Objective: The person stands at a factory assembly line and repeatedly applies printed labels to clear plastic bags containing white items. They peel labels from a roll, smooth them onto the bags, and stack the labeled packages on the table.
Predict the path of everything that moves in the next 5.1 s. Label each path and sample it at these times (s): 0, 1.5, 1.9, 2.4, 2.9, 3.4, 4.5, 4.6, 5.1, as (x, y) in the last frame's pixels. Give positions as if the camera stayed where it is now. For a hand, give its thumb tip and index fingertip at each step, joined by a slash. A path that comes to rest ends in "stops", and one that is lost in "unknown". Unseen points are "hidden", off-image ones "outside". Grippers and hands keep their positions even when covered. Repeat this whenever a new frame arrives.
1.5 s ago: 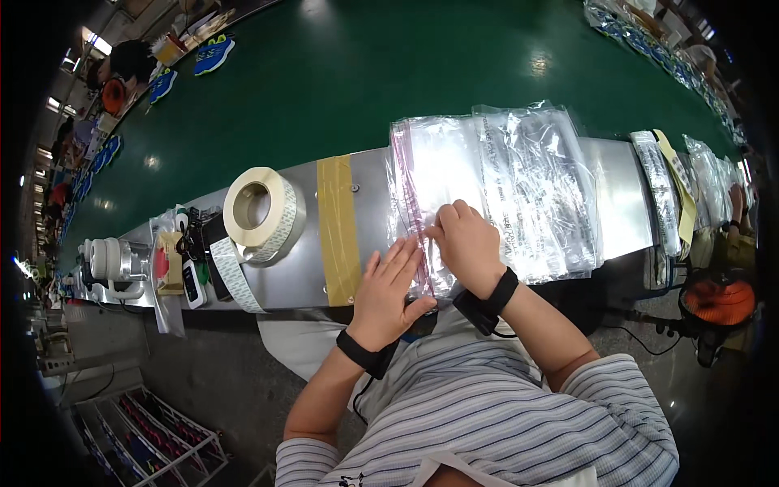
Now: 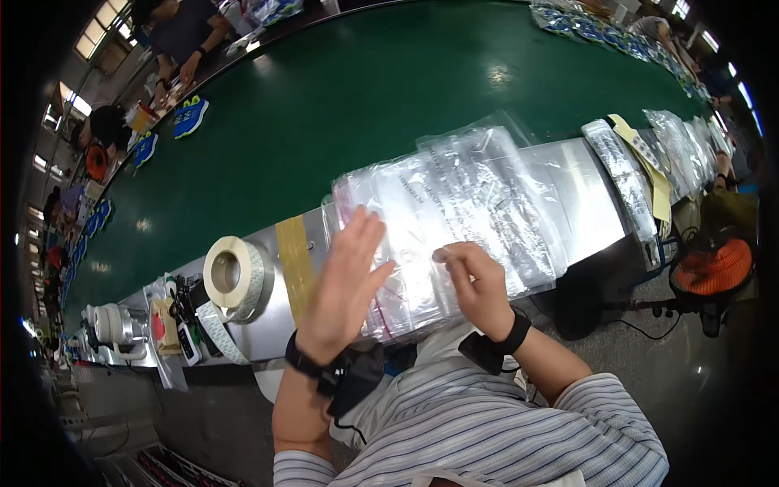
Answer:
label strip unwinding from roll: (220, 335) (244, 322) (269, 348) (279, 317) (276, 323) (252, 350) stops
clear plastic bag: (420, 243) (490, 209) (490, 209) (490, 209) (490, 209) (490, 209) (490, 209) (490, 209) hidden
clear plastic bag: hidden (400, 238) (400, 238) (400, 238) (400, 238) (399, 237) (403, 235) (399, 239) (491, 210)
small printed label: hidden hidden hidden hidden hidden hidden (418, 242) (407, 259) hidden
left hand: (333, 240)/(375, 222) (287, 350)/(271, 341) (296, 353)/(305, 341) (332, 354)/(310, 338) (323, 332)/(318, 312) (403, 333)/(378, 293) (410, 222)/(435, 225) (366, 227)/(408, 227) (277, 387)/(270, 378)
right hand: (449, 265)/(444, 249) (410, 307)/(389, 283) (352, 385)/(342, 370) (341, 343)/(345, 336) (370, 289)/(382, 288) (409, 250)/(420, 246) (424, 290)/(423, 254) (429, 287)/(426, 255) (551, 232)/(565, 202)

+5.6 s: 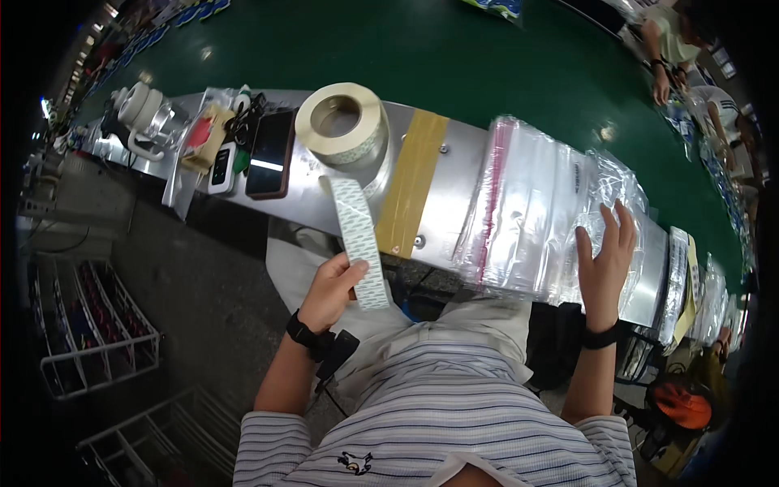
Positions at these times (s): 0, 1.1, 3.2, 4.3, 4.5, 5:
label strip unwinding from roll: (359, 241) (424, 195) (349, 222) (405, 224) (397, 204) (413, 181)
clear plastic bag: (532, 209) (532, 209) (633, 229) (623, 235) stops
left hand: (360, 264)/(371, 257) (427, 249)/(427, 238) (415, 249)/(434, 238) (386, 225)/(376, 235) (427, 274)/(419, 255) (452, 250)/(457, 224)
right hand: (573, 236)/(595, 213) (446, 258)/(446, 253) (628, 274)/(649, 260) (451, 275)/(447, 270) (440, 272)/(433, 262) (475, 221)/(487, 218)

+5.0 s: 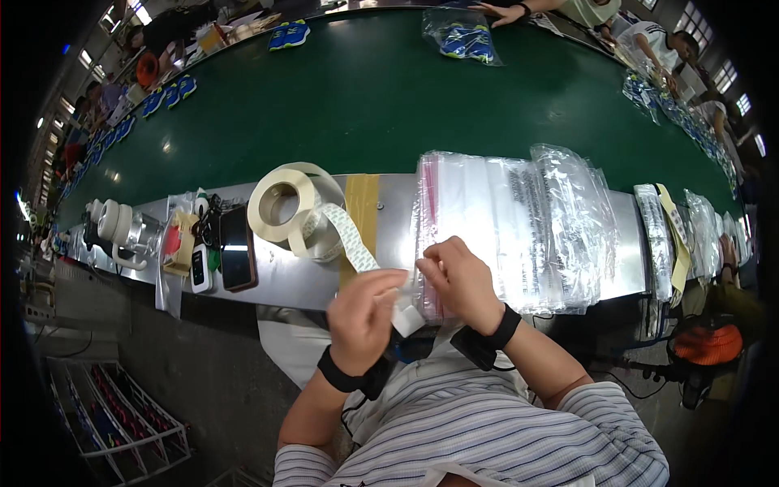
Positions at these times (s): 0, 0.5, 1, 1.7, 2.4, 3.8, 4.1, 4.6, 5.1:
label strip unwinding from roll: (355, 246) (310, 289) (310, 289) (310, 289) (350, 293) (316, 286) (316, 286) (316, 286) (340, 302)
clear plastic bag: (475, 228) (474, 231) (481, 225) (596, 223) (577, 226) (577, 226) (577, 226) hidden hidden
clear plastic bag: hidden hidden hidden (477, 236) (477, 236) (484, 231) (484, 229) (585, 211) (577, 223)
small printed label: (408, 320) (453, 287) (488, 243) hidden hidden hidden hidden hidden hidden
small printed label: hidden hidden hidden hidden hidden (479, 226) (496, 238) hidden hidden
left hand: (401, 298)/(400, 274) (440, 279)/(448, 259) (481, 219)/(495, 228) (304, 338)/(289, 319) (347, 285)/(353, 281) (464, 220)/(489, 225) (496, 220)/(511, 234) (308, 314)/(329, 302) (365, 324)/(371, 322)
right hand: (424, 263)/(435, 256) (481, 246)/(480, 243) (491, 267)/(495, 253) (624, 256)/(637, 234) (407, 329)/(401, 325) (505, 243)/(503, 244) (493, 273)/(497, 248) (616, 251)/(613, 240) (503, 273)/(497, 252)

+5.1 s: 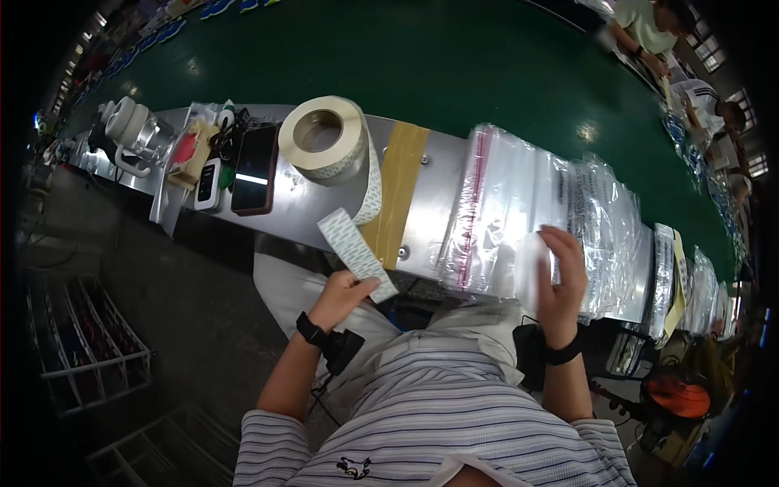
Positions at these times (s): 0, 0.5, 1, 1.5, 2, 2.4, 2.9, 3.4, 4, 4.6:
label strip unwinding from roll: (354, 251) (392, 238) (405, 215) (429, 198) (370, 219) (370, 219) (370, 219) (371, 239) (389, 222) (424, 194)
clear plastic bag: (505, 213) (505, 213) (505, 213) (505, 213) (516, 215) (531, 210) (582, 223) (614, 237) stops
small printed label: hidden hidden hidden hidden (497, 261) (506, 230) (554, 221) hidden hidden hidden
left hand: (374, 280)/(379, 279) (402, 256)/(392, 246) (408, 248)/(412, 237) (418, 246)/(421, 231) (492, 256)/(491, 230) (505, 212)/(517, 215) (402, 238)/(440, 243) (377, 283)/(387, 275) (383, 258)/(383, 254) (403, 261)/(396, 240)
right hand: (534, 261)/(536, 239) (437, 277)/(429, 277) (429, 264)/(429, 258) (460, 244)/(468, 245) (532, 231)/(533, 230) (558, 230)/(555, 231) (576, 246)/(572, 235) (609, 270)/(631, 256) (413, 257)/(416, 247) (404, 251)/(406, 247)

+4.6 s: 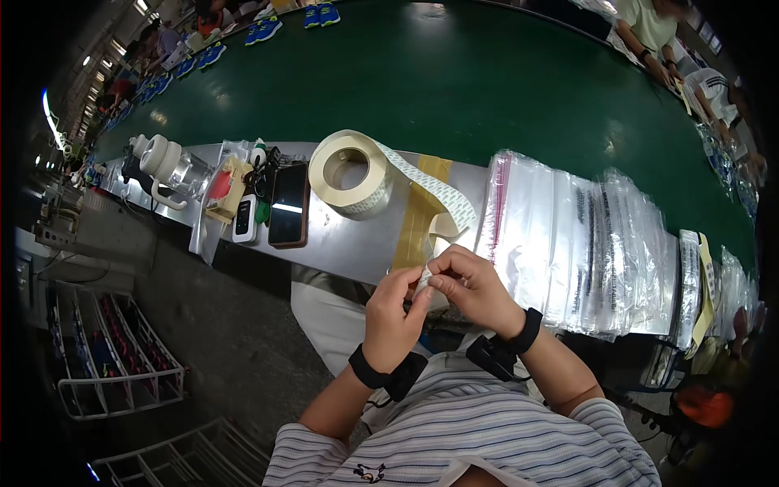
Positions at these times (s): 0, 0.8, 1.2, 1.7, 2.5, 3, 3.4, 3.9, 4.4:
label strip unwinding from roll: (446, 229) (433, 254) (433, 254) (433, 254) (433, 254) (425, 279) (442, 266) (461, 249) (448, 250)
clear plastic bag: (536, 237) (533, 225) (531, 242) (546, 242) (636, 254) (627, 257) stops
left hand: (430, 290)/(423, 270) (490, 326)/(491, 273) (491, 327)/(488, 276) (544, 246)/(552, 252) (415, 292)/(430, 282) (426, 304)/(430, 301) (450, 298)/(446, 296) (443, 293)/(441, 273) (455, 292)/(460, 272)
right hand: (431, 281)/(432, 277) (505, 251)/(514, 257) (552, 252)/(555, 255) (569, 256)/(563, 256) (662, 311)/(681, 309) (473, 284)/(473, 269) (459, 276)/(453, 277) (452, 286)/(450, 281) (488, 255)/(496, 254)

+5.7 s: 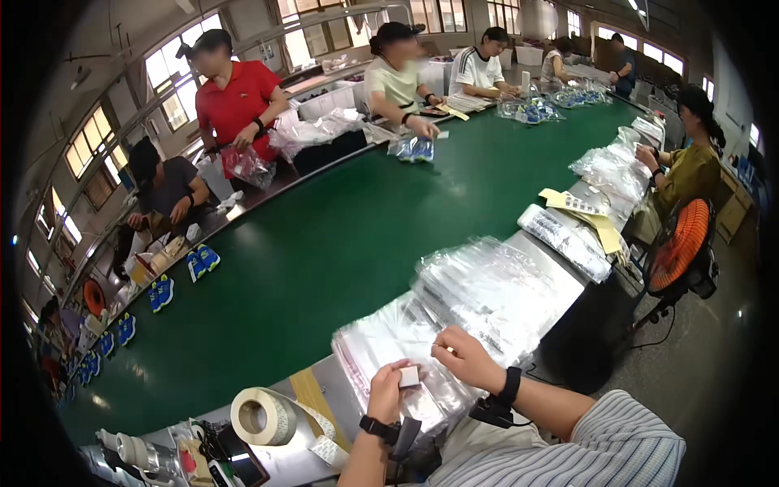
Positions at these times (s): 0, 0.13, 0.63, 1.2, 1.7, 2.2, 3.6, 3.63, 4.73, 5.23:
label strip unwinding from roll: (330, 450) (330, 450) (330, 450) (341, 446) (367, 430) (343, 449) (337, 439) (337, 439) (337, 439) (360, 447)
clear plastic bag: (408, 356) (402, 355) (461, 298) hidden hidden (490, 290) (490, 290) (490, 290) hidden hidden
clear plastic bag: hidden hidden (390, 375) (390, 375) (390, 375) (390, 375) (416, 359) (416, 359) (477, 300) (477, 300)
small printed label: (409, 376) (417, 366) (451, 320) hidden hidden hidden hidden hidden hidden hidden
left hand: (399, 369)/(409, 360) (400, 364)/(416, 358) (382, 405)/(364, 389) (380, 450)/(374, 452) (362, 422)/(360, 425) (352, 442)/(347, 433) (395, 364)/(412, 356) (399, 365)/(413, 357) (369, 470)/(371, 467) (329, 452)/(357, 436)
right hand: (432, 354)/(433, 356) (417, 386)/(416, 368) (494, 305)/(477, 316) (436, 354)/(425, 342) (374, 403)/(374, 397) (371, 432)/(365, 430) (434, 348)/(432, 356) (439, 342)/(437, 352) (481, 341)/(475, 325) (363, 441)/(364, 444)

